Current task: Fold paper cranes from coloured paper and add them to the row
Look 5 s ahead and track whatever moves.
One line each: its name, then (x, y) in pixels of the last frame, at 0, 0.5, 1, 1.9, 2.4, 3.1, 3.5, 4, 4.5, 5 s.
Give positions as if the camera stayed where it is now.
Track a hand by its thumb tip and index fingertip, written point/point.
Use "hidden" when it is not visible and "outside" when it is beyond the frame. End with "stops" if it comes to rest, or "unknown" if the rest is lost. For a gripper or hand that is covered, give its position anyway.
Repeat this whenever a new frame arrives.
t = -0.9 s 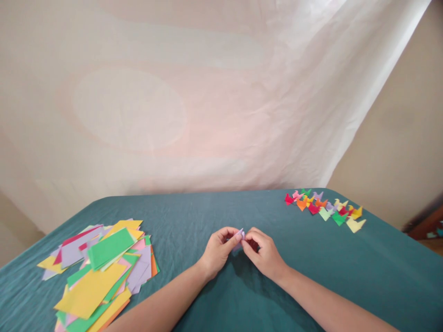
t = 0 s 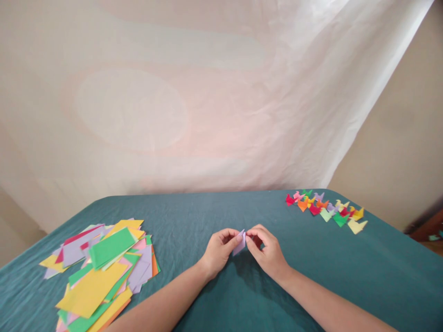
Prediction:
left hand: (243, 237)/(243, 240) (244, 239)/(243, 241) (244, 238)/(243, 241) (244, 239)/(244, 241) (245, 240)/(244, 243) (243, 238)/(244, 240) (243, 239)/(244, 241) (241, 235)/(242, 237) (241, 238)/(240, 232) (235, 244)/(242, 234)
right hand: (249, 239)/(247, 239) (251, 237)/(249, 240) (250, 239)/(250, 239) (249, 240)/(247, 241) (250, 240)/(247, 241) (249, 240)/(245, 239) (249, 239)/(245, 238) (243, 243)/(245, 249) (245, 238)/(247, 246) (247, 238)/(248, 238)

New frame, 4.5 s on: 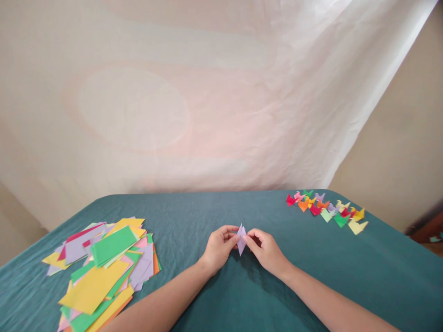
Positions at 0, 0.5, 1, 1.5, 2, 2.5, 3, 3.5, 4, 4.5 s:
left hand: (242, 237)/(240, 231) (236, 244)/(243, 233) (236, 247)/(247, 246) (228, 247)/(246, 231) (231, 249)/(247, 235) (237, 248)/(245, 238) (237, 248)/(244, 239) (238, 246)/(245, 241) (239, 240)/(242, 229) (239, 239)/(243, 230)
right hand: (246, 237)/(248, 245) (247, 237)/(249, 237) (244, 241)/(247, 241) (243, 243)/(248, 243) (244, 254)/(249, 242) (253, 242)/(248, 243) (248, 246)/(245, 249) (248, 242)/(246, 246) (248, 239)/(248, 245) (248, 238)/(248, 243)

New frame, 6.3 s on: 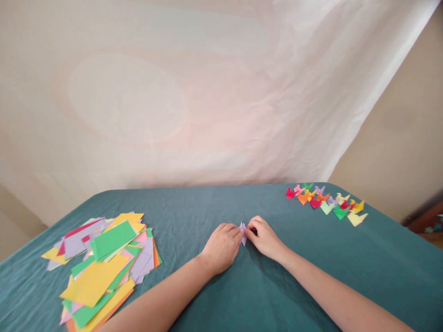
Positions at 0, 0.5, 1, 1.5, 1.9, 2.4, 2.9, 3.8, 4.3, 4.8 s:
right hand: (247, 229)/(249, 235) (247, 229)/(249, 234) (246, 228)/(249, 234) (246, 229)/(248, 233) (251, 232)/(246, 231) (251, 240)/(246, 240) (250, 239)/(247, 242) (255, 241)/(247, 240) (250, 237)/(245, 235) (248, 233)/(245, 229)

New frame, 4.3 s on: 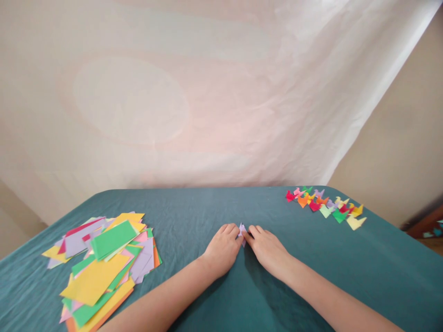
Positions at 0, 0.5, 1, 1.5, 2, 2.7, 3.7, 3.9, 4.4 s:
left hand: (242, 244)/(245, 240) (241, 244)/(245, 239) (234, 242)/(245, 238) (236, 242)/(245, 238) (236, 243)/(242, 240) (234, 247)/(245, 239) (238, 241)/(240, 219) (237, 239)/(237, 214) (238, 237)/(240, 219)

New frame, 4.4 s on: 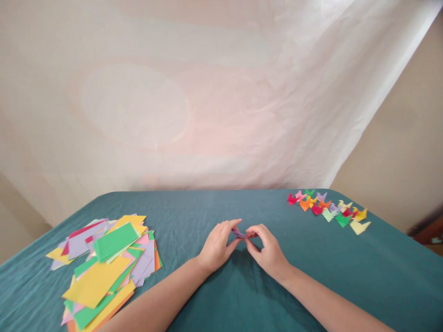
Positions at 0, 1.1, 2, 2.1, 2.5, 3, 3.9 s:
left hand: (239, 240)/(242, 222) (239, 242)/(243, 240) (239, 242)/(241, 246) (239, 242)/(241, 246) (240, 240)/(239, 243) (238, 237)/(236, 240) (240, 259)/(245, 242)
right hand: (250, 240)/(247, 235) (251, 241)/(249, 245) (248, 244)/(246, 249) (248, 242)/(246, 248) (246, 239)/(245, 245) (245, 239)/(248, 244) (247, 240)/(247, 242)

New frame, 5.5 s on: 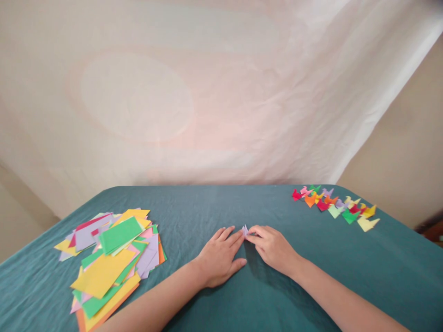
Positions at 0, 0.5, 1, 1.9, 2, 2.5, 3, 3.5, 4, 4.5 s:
left hand: (247, 262)/(249, 237) (247, 262)/(249, 237) (247, 261)/(249, 236) (244, 254)/(245, 237) (245, 255)/(245, 238) (245, 255)/(246, 236) (246, 254)/(246, 237) (244, 253)/(245, 237) stops

